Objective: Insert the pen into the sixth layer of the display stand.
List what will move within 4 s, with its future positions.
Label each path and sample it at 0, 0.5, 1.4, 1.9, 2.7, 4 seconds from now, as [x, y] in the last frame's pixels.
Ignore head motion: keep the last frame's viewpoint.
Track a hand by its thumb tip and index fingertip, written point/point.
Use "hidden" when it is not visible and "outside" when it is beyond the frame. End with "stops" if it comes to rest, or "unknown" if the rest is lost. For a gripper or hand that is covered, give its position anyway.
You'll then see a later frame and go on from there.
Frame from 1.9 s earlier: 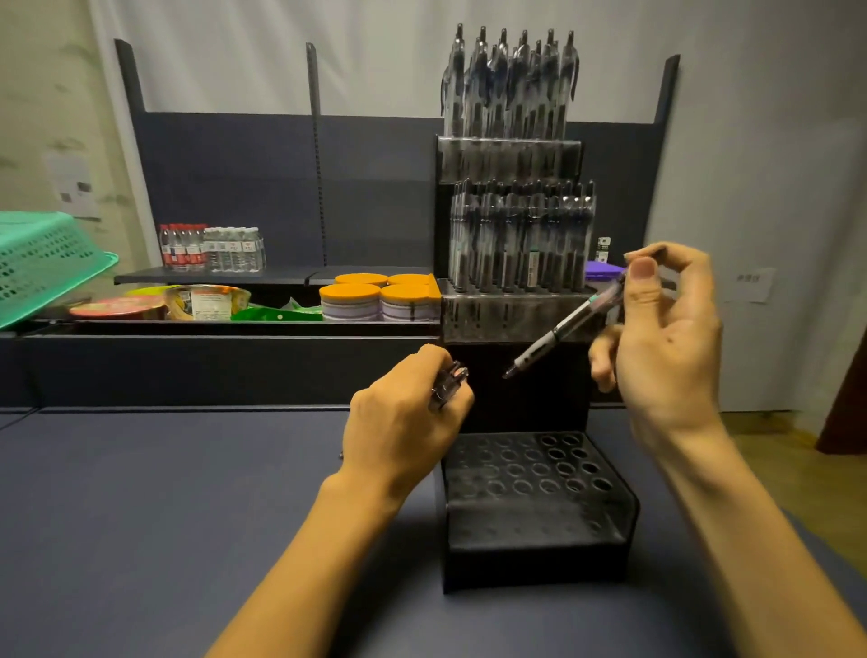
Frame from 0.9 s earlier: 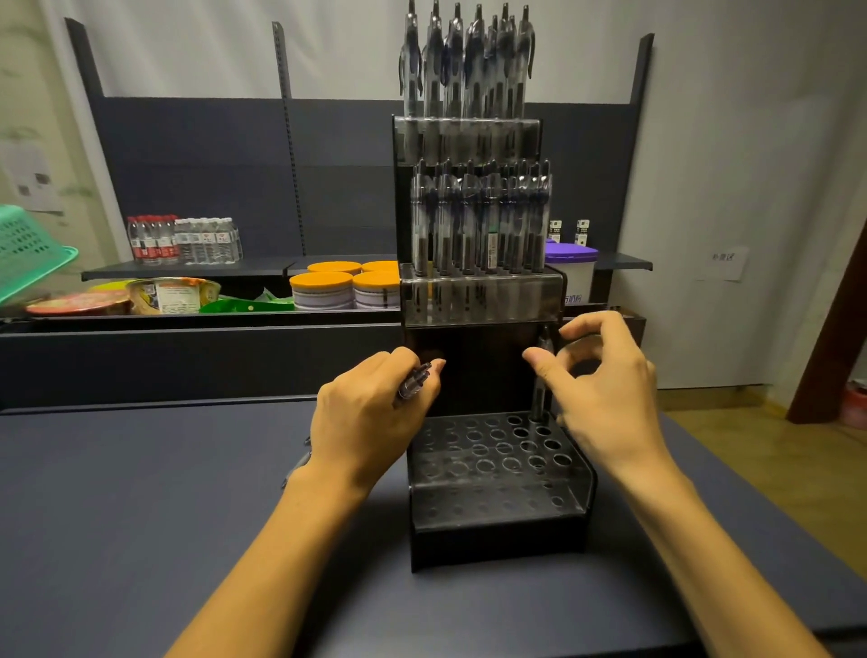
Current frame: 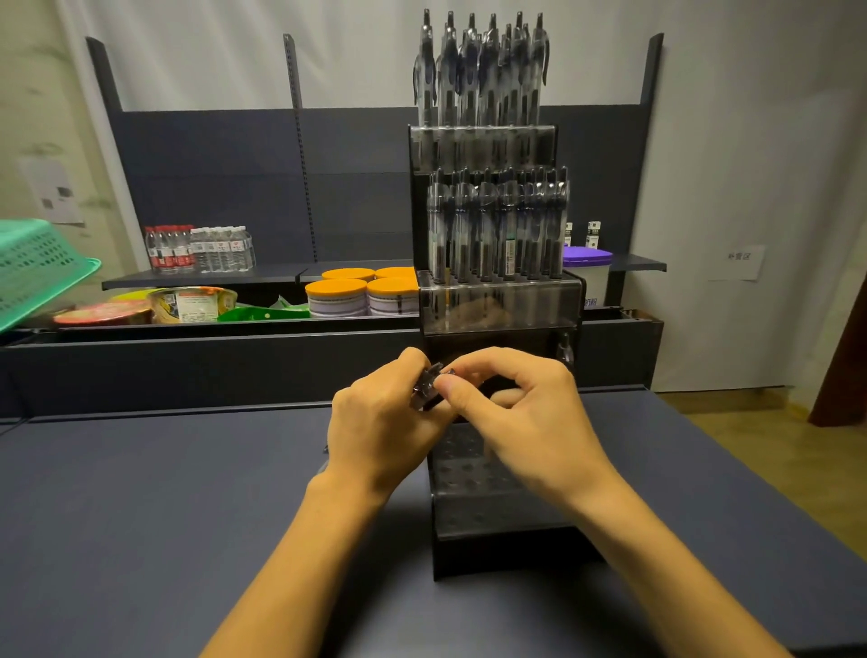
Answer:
clear black gel pen: hidden [510, 351] [540, 385] stops
clear black gel pen: hidden hidden hidden hidden [480, 379] [515, 382]
left hand: [457, 379]/[425, 383] [480, 387]/[427, 394] [452, 382]/[426, 403] [465, 381]/[433, 398] [491, 406]/[462, 380] [460, 408]/[418, 435]
right hand: [440, 380]/[435, 376] [572, 287]/[570, 296] [528, 334]/[542, 317] [474, 372]/[471, 372] [532, 318]/[528, 328] [514, 322]/[519, 314]

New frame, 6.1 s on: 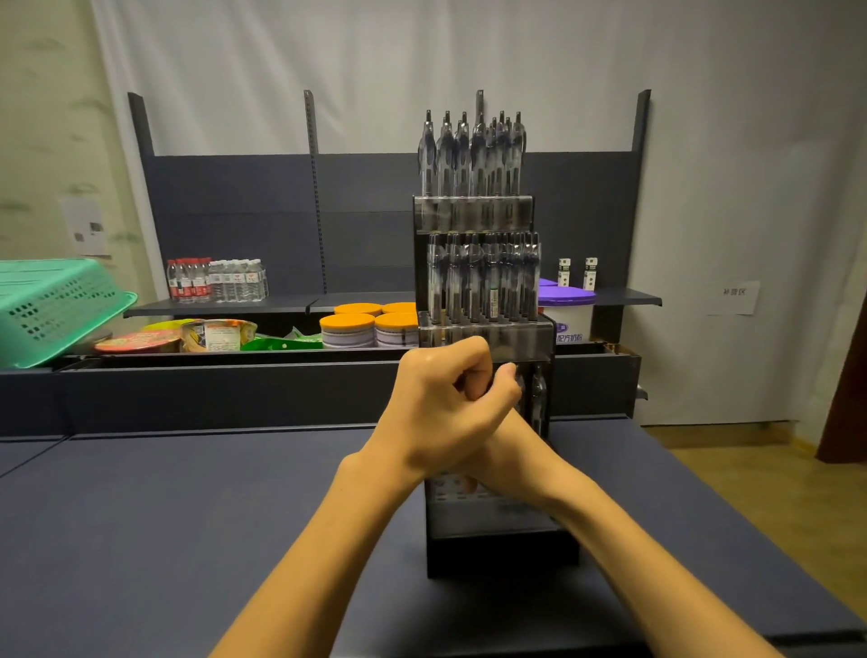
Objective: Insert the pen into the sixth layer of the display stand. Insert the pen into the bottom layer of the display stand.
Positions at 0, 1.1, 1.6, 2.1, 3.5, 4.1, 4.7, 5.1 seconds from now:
grey-grip gel pen: hidden [469, 386] [489, 389] [472, 410] hidden hidden hidden hidden
left hand: [506, 364]/[471, 394] [406, 370]/[385, 395] [408, 404]/[386, 424] [409, 410]/[387, 431] outside outside outside outside
right hand: [432, 441]/[423, 407] [474, 375]/[481, 369] [488, 364]/[489, 369] [474, 377]/[485, 359] outside outside outside outside

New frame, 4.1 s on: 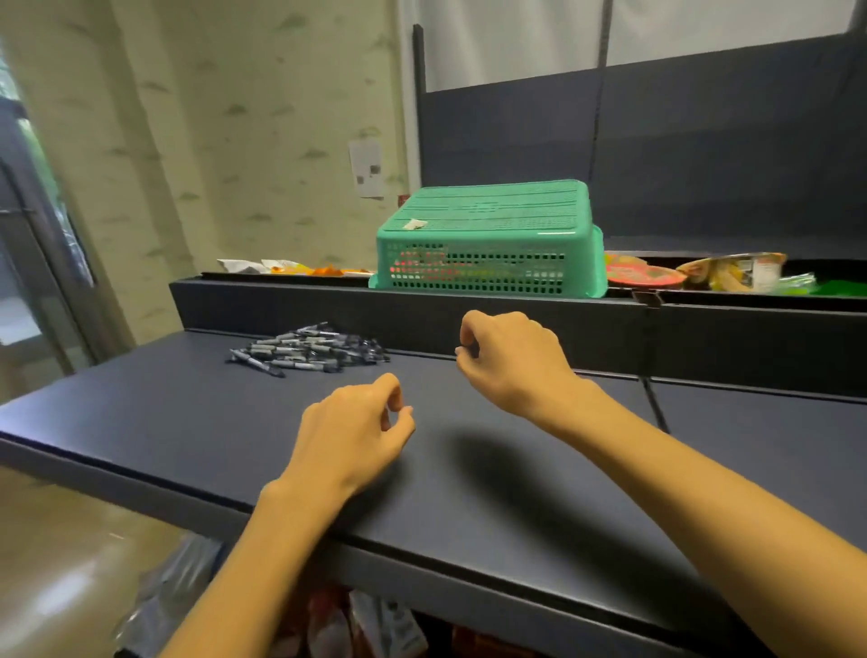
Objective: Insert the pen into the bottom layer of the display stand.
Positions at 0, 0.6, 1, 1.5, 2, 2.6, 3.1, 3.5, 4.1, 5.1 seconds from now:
large bunch of gel pens: [312, 353] [312, 353] [312, 353] [312, 353] [312, 353] [312, 353] [312, 353] [312, 353] [315, 360] [290, 346]
left hand: [411, 403]/[395, 404] [238, 357]/[253, 348] [248, 365]/[255, 354] [260, 362]/[267, 357] [290, 364]/[298, 362] [281, 363]/[293, 340] [282, 367]/[291, 338] [286, 369]/[304, 346] [287, 379]/[287, 363] [253, 336]/[258, 326]
right hand: [463, 340]/[471, 339] [349, 337]/[360, 337] [363, 356]/[373, 360] [367, 362]/[367, 371] stops

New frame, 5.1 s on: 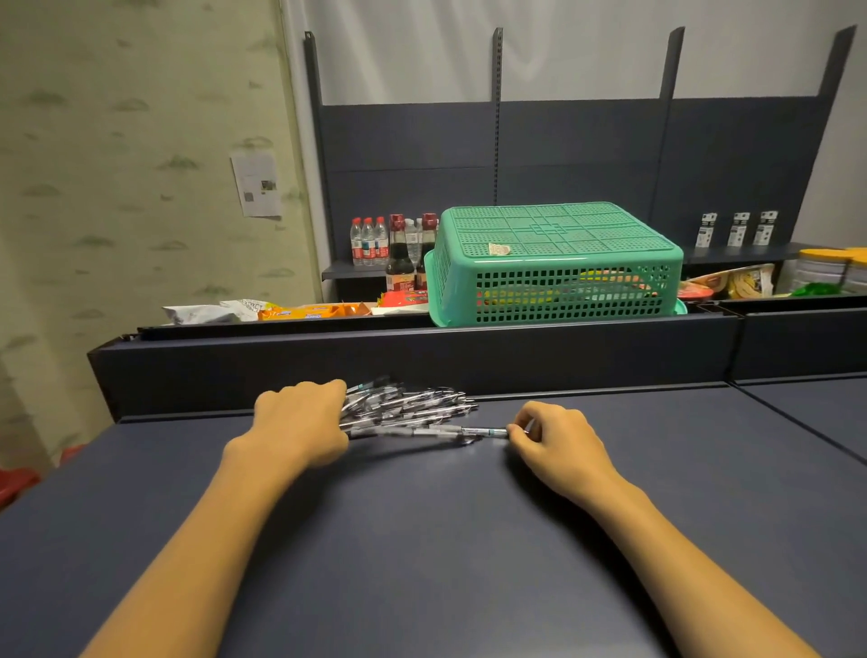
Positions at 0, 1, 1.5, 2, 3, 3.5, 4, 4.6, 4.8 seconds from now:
large bunch of gel pens: [373, 421] [471, 423] [412, 425] [416, 429] [400, 428] [402, 436] [529, 410] outside outside
left hand: [339, 420]/[338, 403] [459, 424]/[465, 413] [381, 433]/[390, 424] [391, 429]/[395, 424] [364, 443]/[368, 435] [368, 441]/[371, 434] [515, 430]/[521, 400] outside outside
right hand: [512, 424]/[515, 434] [557, 391]/[556, 405] [552, 395]/[551, 406] [548, 401]/[547, 413] [546, 423]/[550, 433] [538, 433]/[543, 442] [733, 449]/[737, 462] outside outside

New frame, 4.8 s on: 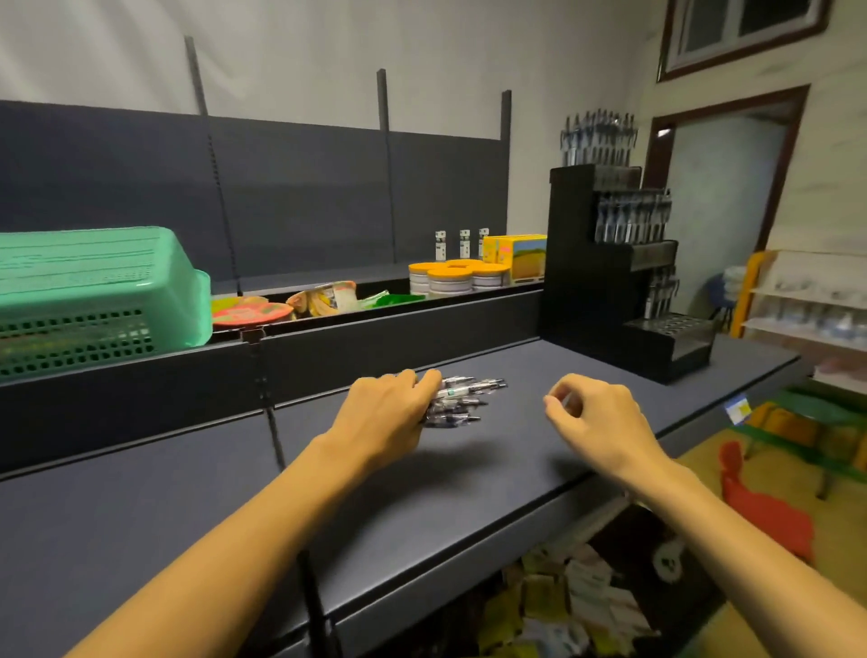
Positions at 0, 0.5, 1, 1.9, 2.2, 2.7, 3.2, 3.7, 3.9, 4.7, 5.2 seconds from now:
large bunch of gel pens: [447, 402] [546, 354] [624, 337] [632, 318] [625, 322] [622, 326] [621, 326] [623, 325] [620, 328] stops
clear black gel pen: hidden hidden hidden [719, 271] [749, 256] [736, 265] [733, 278] stops
left hand: [407, 420]/[417, 396] [517, 354]/[537, 328] [606, 337]/[609, 315] [624, 321]/[622, 309] [614, 331]/[613, 308] [609, 338]/[620, 313] [607, 338]/[620, 314] [611, 335]/[621, 313] [606, 339]/[620, 314] stops
right hand: [541, 397]/[546, 403] [602, 335]/[601, 338] [665, 310]/[657, 315] [680, 264]/[677, 272] [693, 234]/[690, 243] [672, 242]/[669, 251] [648, 267]/[642, 272] [662, 280]/[663, 297] [662, 275]/[663, 291] [674, 241]/[663, 248] [653, 259]/[642, 265]

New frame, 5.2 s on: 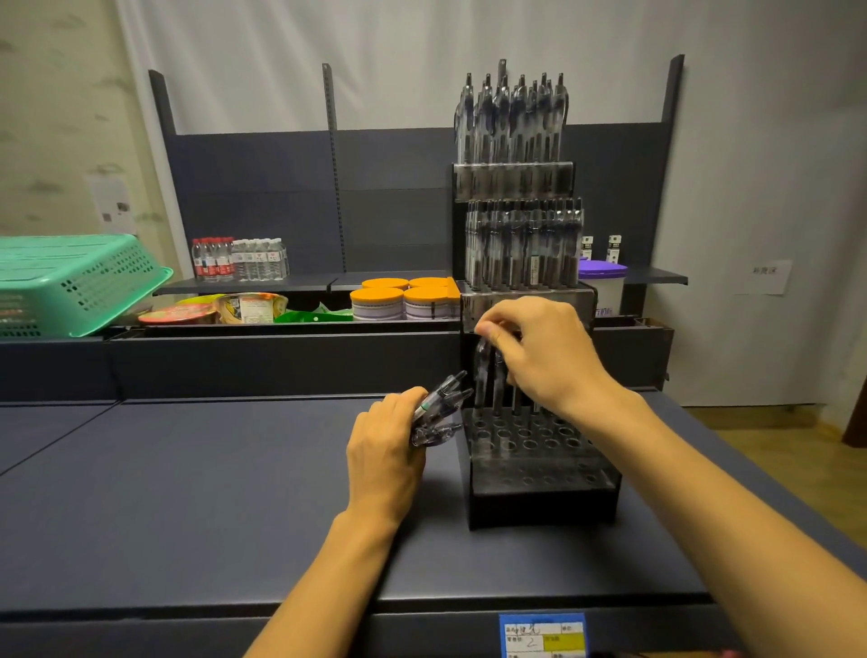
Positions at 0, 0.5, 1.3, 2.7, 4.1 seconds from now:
left hand: [414, 425]/[424, 392] [414, 427]/[423, 393] [421, 426]/[425, 392] [394, 427]/[411, 390] [418, 425]/[417, 400]
right hand: [480, 319]/[474, 325] [480, 320]/[474, 318] [456, 372]/[455, 385] [499, 326]/[488, 328] [456, 413]/[458, 417]

